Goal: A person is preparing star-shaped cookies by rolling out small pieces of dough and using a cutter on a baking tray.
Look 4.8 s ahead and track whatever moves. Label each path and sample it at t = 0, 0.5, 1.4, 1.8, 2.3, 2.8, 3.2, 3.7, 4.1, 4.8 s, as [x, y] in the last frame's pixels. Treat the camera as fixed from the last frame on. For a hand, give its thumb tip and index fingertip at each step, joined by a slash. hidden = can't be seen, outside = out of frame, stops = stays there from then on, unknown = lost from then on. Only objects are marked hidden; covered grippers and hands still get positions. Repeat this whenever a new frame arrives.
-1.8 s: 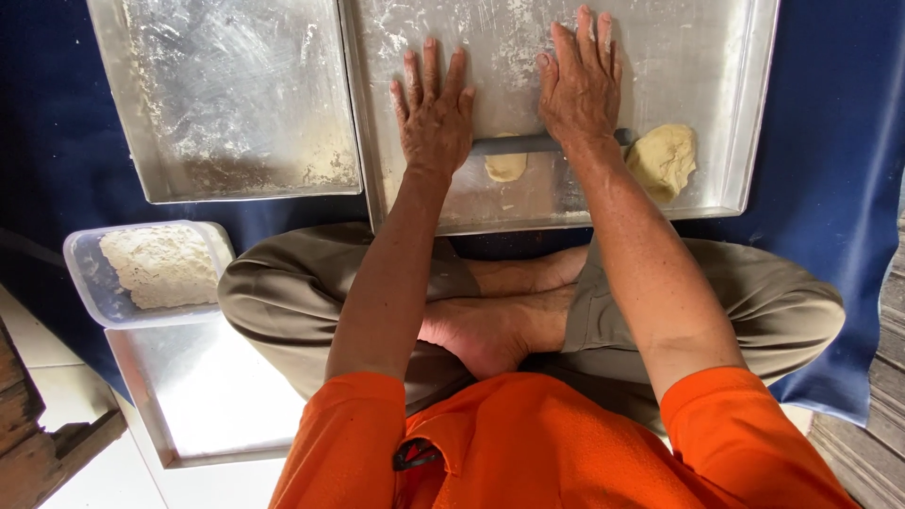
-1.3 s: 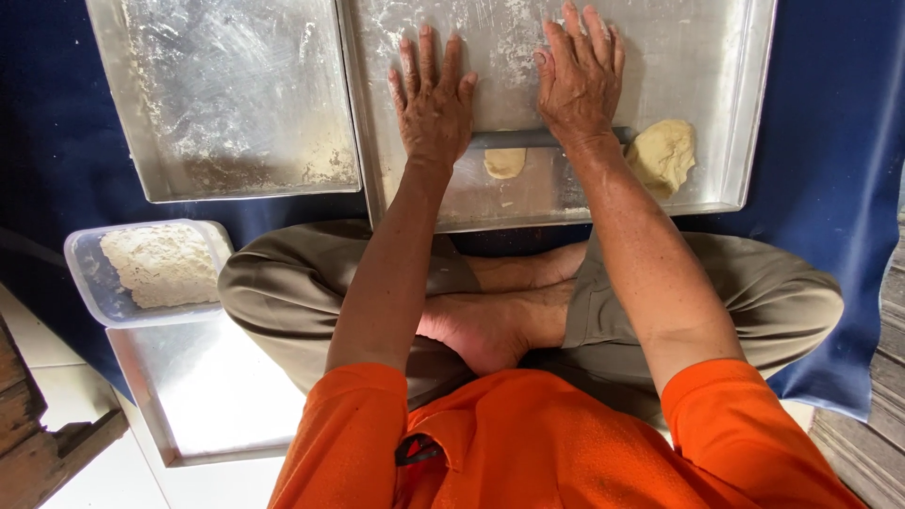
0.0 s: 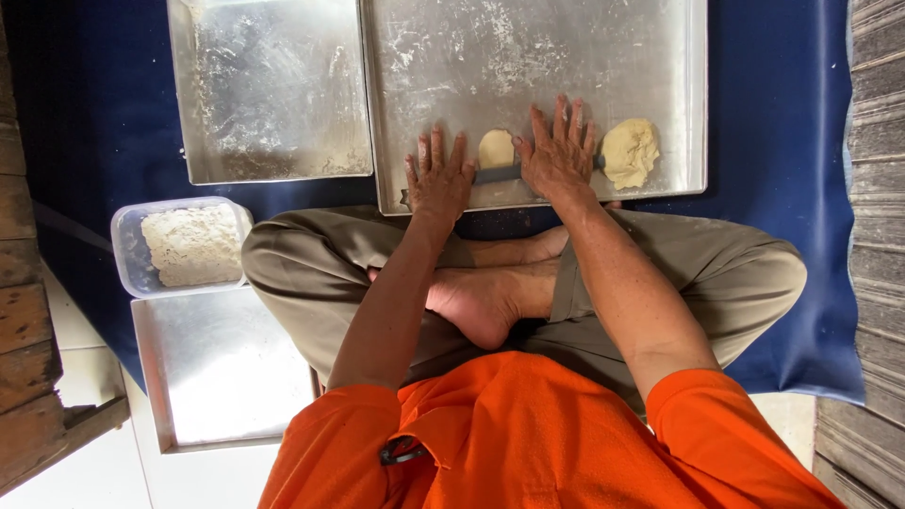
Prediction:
dark gray rolling pin: [515, 171] [512, 149] [500, 99] [506, 107] [508, 107] [510, 145] [512, 162] [514, 173] [527, 191] [560, 187]
left hand: [469, 165]/[458, 133] [461, 139]/[447, 106] [450, 92]/[451, 63] [478, 103]/[464, 75] [479, 100]/[465, 71] [478, 142]/[464, 113] [475, 161]/[461, 130] [485, 187]/[464, 154] [483, 185]/[468, 183] [485, 126]/[482, 124]
right hand: [520, 140]/[539, 107] [517, 118]/[534, 86] [519, 90]/[529, 61] [516, 94]/[534, 66] [519, 88]/[534, 62] [519, 128]/[536, 99] [520, 143]/[535, 118] [522, 167]/[539, 133] [525, 183]/[533, 153] [534, 155]/[527, 142]

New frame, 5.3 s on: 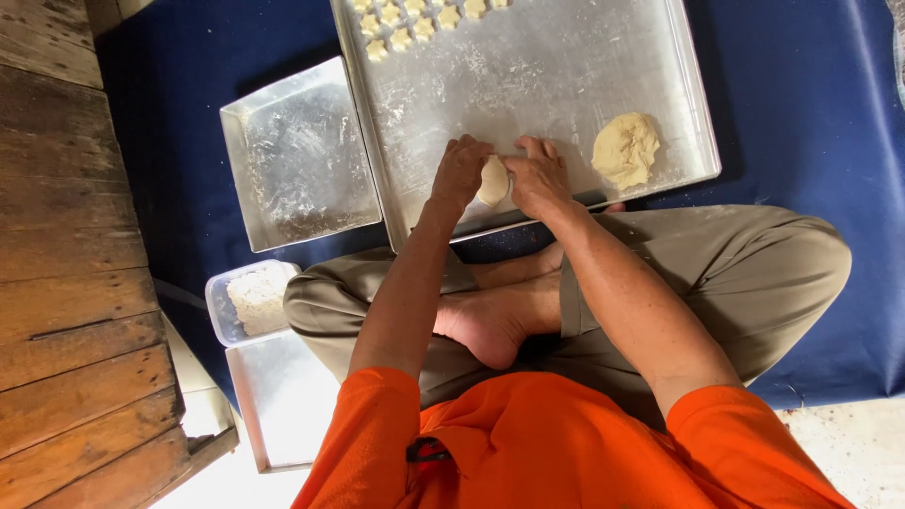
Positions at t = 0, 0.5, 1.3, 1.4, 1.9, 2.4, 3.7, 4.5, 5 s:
small piece of dough: [492, 180] [491, 184] [488, 187] [491, 186] [481, 181] [478, 184] [478, 151] [432, 111] [469, 160]
left hand: [486, 157]/[492, 152] [489, 160]/[490, 160] [473, 158]/[481, 155] [468, 162]/[477, 152] [478, 196]/[476, 187] [476, 193]/[474, 187] [472, 139]/[491, 125] [445, 129]/[421, 100] [469, 175]/[464, 142]
right hand: [510, 172]/[502, 163] [504, 172]/[497, 162] [497, 172]/[498, 167] [496, 172]/[497, 170] [494, 158]/[487, 160] [493, 168]/[489, 165] [506, 169]/[500, 157] [505, 167]/[501, 155] [513, 164]/[507, 155]

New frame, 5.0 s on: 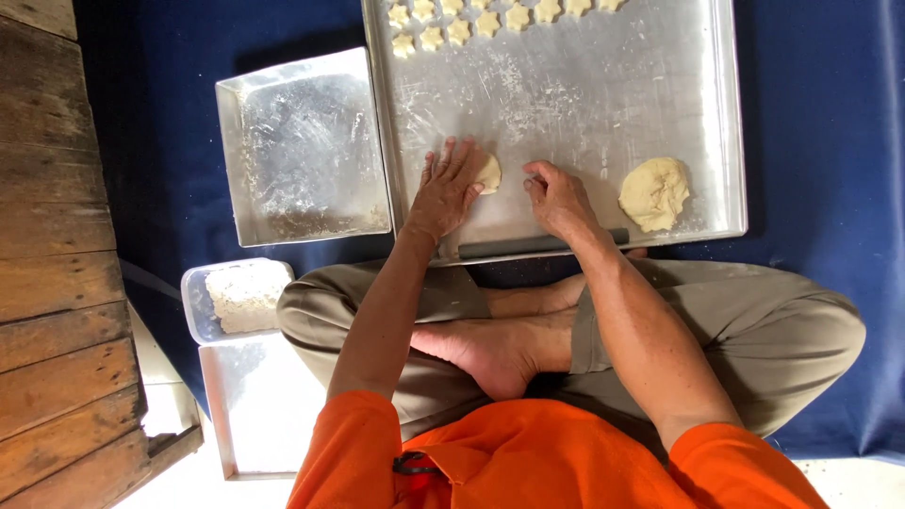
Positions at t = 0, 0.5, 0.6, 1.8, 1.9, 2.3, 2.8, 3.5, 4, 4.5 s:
small piece of dough: [486, 173] [483, 188] [483, 188] [483, 188] [483, 188] [483, 188] [483, 188] [483, 188] [489, 195] [489, 200]
metal star cookie cutter: [440, 250] [440, 250] [440, 250] [484, 186] [483, 185] [483, 184] [487, 188] stops
left hand: [482, 186]/[480, 151] [419, 200]/[426, 185] [418, 208]/[425, 195] [478, 176]/[478, 170] [478, 175]/[479, 169] [462, 182]/[463, 184] [471, 188]/[466, 190] [468, 193]/[468, 195] [482, 203]/[478, 193] [479, 202]/[485, 178]
right hand: [533, 183]/[526, 172] [540, 192]/[534, 183] [543, 195]/[535, 186] [502, 195]/[495, 182] [502, 192]/[494, 183] [499, 183]/[498, 179] [500, 181]/[507, 186] [503, 185]/[510, 190] [494, 195]/[512, 191] [507, 185]/[504, 174]

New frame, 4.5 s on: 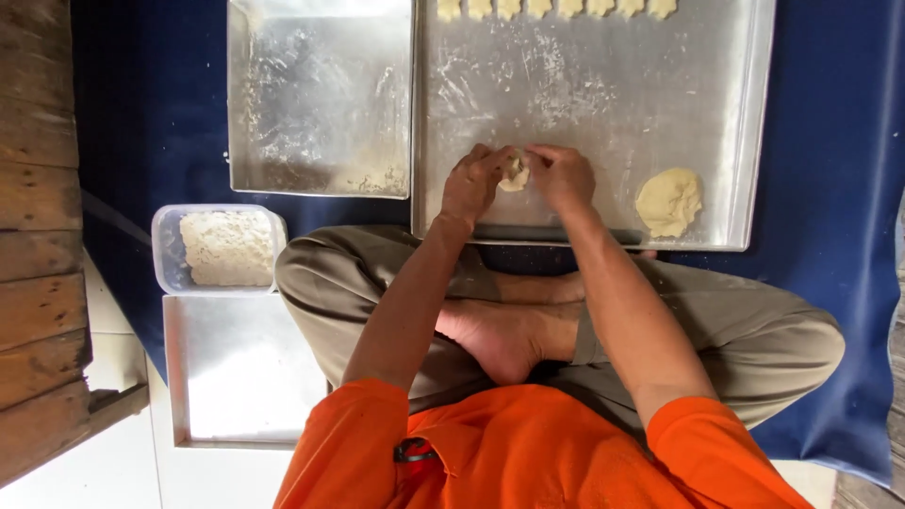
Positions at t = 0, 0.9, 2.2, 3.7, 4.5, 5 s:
small piece of dough: [513, 173] [501, 180] [498, 198] [496, 207] stops
metal star cookie cutter: [513, 167] [509, 172] [507, 173] [558, 205] stops
star-shaped dough cookie: hidden hidden [510, 169] [508, 173] [522, 185] [614, 133]
left hand: [500, 174]/[511, 151] [491, 176]/[509, 162] [491, 204]/[495, 199] [480, 184]/[482, 177] [497, 184]/[501, 180] [493, 157]/[488, 138]
right hand: [531, 161]/[529, 151] [523, 181]/[520, 154] [508, 188]/[513, 162] [505, 185]/[507, 170] [523, 196]/[535, 166] [625, 139]/[639, 115]

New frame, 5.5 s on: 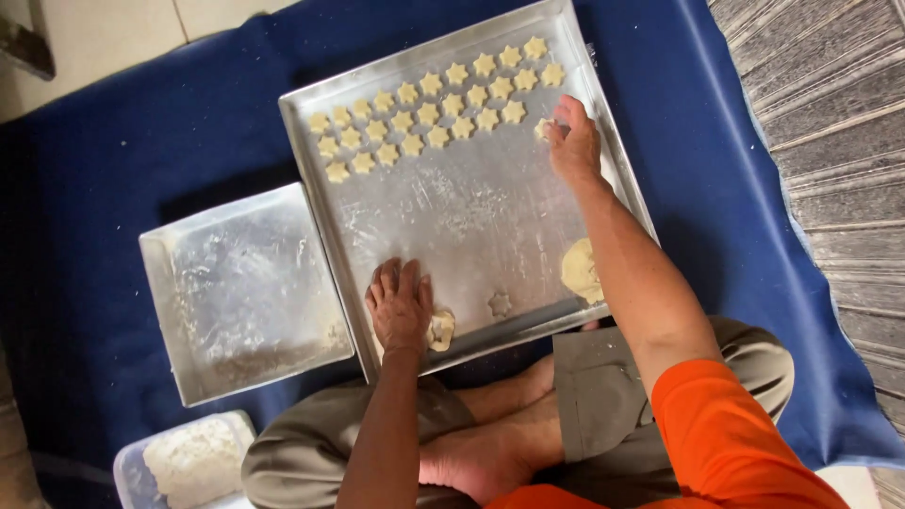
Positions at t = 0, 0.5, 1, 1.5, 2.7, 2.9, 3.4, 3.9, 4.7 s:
star-shaped dough cookie: [543, 130] [543, 120] [531, 107] stops
left hand: [429, 280]/[415, 264] [430, 278]/[416, 261] [428, 278]/[416, 261] [418, 274]/[409, 259] [438, 337]/[434, 334] [433, 336]/[432, 333] [440, 327]/[438, 321] [566, 289]/[576, 269] [558, 286]/[553, 275]
right hand: [546, 129]/[559, 103] [543, 130]/[555, 118] [536, 117]/[546, 109] [556, 143]/[567, 116] [569, 297]/[584, 283] [571, 293]/[573, 278] [586, 284]/[594, 275] [590, 289]/[587, 291] [561, 322]/[558, 315]

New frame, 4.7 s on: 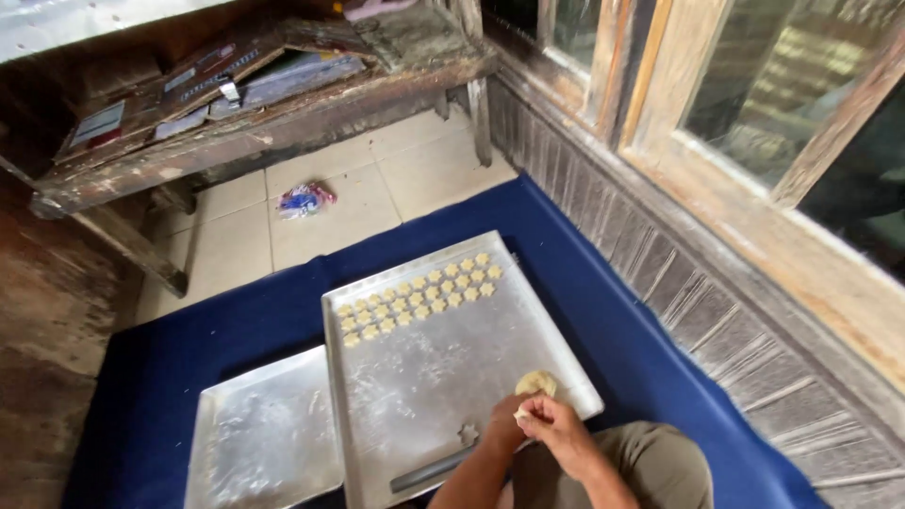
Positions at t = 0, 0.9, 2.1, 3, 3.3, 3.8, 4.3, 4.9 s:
left hand: [539, 421]/[536, 415] [478, 448]/[484, 429] [473, 453]/[478, 448] [469, 443]/[475, 447] [456, 440]/[471, 438] [469, 445]/[475, 446] stops
right hand: [522, 421]/[521, 418] [488, 449]/[479, 446] [485, 442]/[482, 442] [475, 449]/[477, 447] [469, 468]/[466, 448] [482, 441]/[477, 435] [485, 446]/[484, 438] [480, 453]/[475, 442]

